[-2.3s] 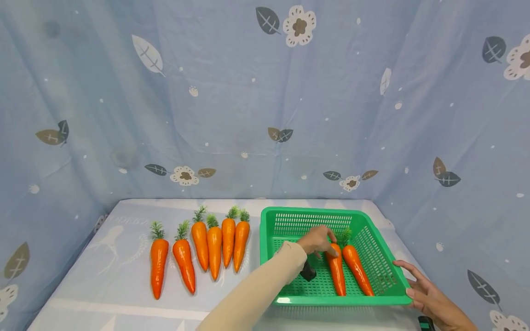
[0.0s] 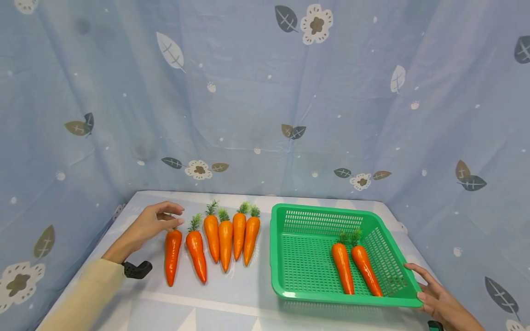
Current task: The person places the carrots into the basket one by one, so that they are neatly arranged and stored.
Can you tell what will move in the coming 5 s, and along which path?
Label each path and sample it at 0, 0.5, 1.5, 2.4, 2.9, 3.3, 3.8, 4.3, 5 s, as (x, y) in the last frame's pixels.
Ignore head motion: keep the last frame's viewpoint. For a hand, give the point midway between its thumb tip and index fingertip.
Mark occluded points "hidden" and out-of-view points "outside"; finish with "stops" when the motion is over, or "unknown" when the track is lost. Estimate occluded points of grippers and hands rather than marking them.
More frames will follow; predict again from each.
orange carrot with green top: (171, 256) (171, 256) (173, 256) (172, 258) (169, 254) (168, 248) (176, 237) (186, 231) (204, 226)
left hand: (181, 216) (170, 224) (175, 236) (173, 237) (171, 232) (171, 226) (178, 215) (187, 209) (205, 206)

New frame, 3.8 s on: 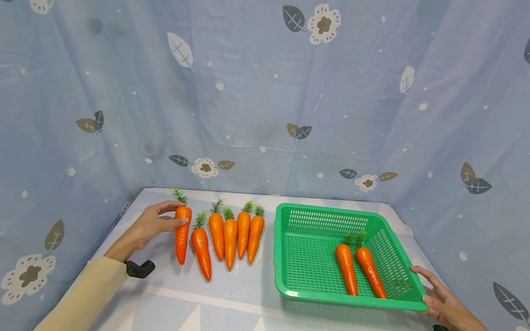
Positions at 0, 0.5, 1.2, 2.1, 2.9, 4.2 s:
orange carrot with green top: (182, 233) (192, 226) (209, 222) (240, 224) (278, 225) (324, 241)
left hand: (183, 212) (193, 206) (210, 203) (241, 203) (281, 205) (330, 224)

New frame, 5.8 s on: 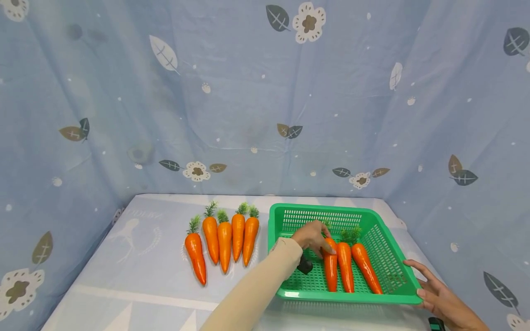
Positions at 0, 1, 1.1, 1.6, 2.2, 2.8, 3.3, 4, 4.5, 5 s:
left hand: (331, 247) (333, 252) (333, 253) (334, 254) (334, 251) (334, 230) (296, 207) (219, 213) (189, 226) (190, 237)

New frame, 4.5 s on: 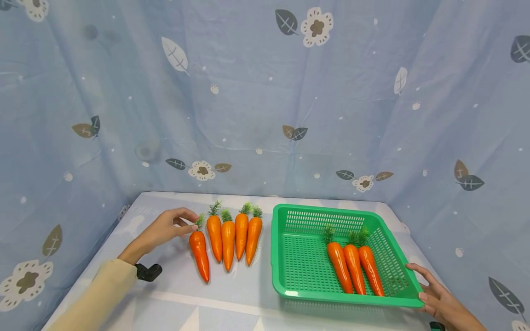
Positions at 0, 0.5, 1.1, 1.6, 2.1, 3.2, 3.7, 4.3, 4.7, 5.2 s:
orange carrot with green top: (200, 255) (201, 253) (203, 253) (206, 251) (204, 253) (197, 243) (202, 239) (210, 234) (217, 232) (229, 228)
left hand: (194, 224) (195, 235) (199, 238) (204, 238) (205, 239) (200, 225) (203, 220) (211, 216) (218, 214) (230, 210)

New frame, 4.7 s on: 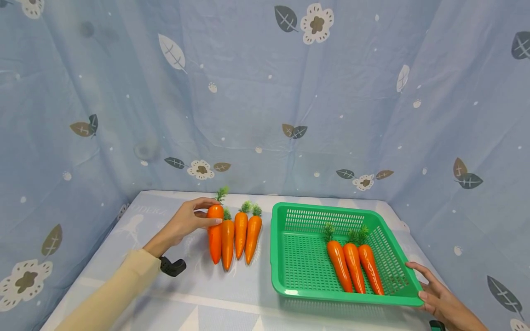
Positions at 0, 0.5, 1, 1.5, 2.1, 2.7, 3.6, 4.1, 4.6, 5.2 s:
orange carrot with green top: (215, 233) (228, 229) (247, 228) (269, 225) (296, 231) (310, 238) (321, 251) (320, 258) (325, 263) (317, 262)
left hand: (218, 213) (229, 210) (249, 207) (271, 206) (299, 211) (313, 220) (326, 235) (324, 241) (324, 248) (320, 245)

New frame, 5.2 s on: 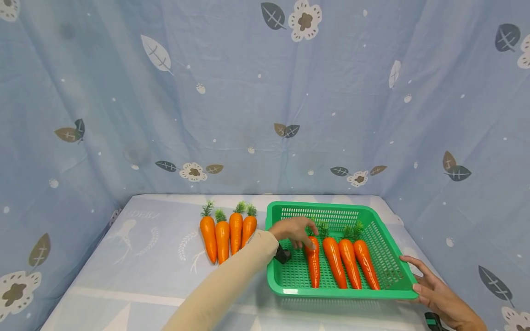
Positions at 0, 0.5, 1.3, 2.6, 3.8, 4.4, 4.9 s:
orange carrot with green top: (209, 237) (209, 237) (209, 237) (209, 237) (204, 238) (202, 240) (195, 241)
left hand: (315, 243) (309, 219) (213, 214) (191, 226) (207, 222) stops

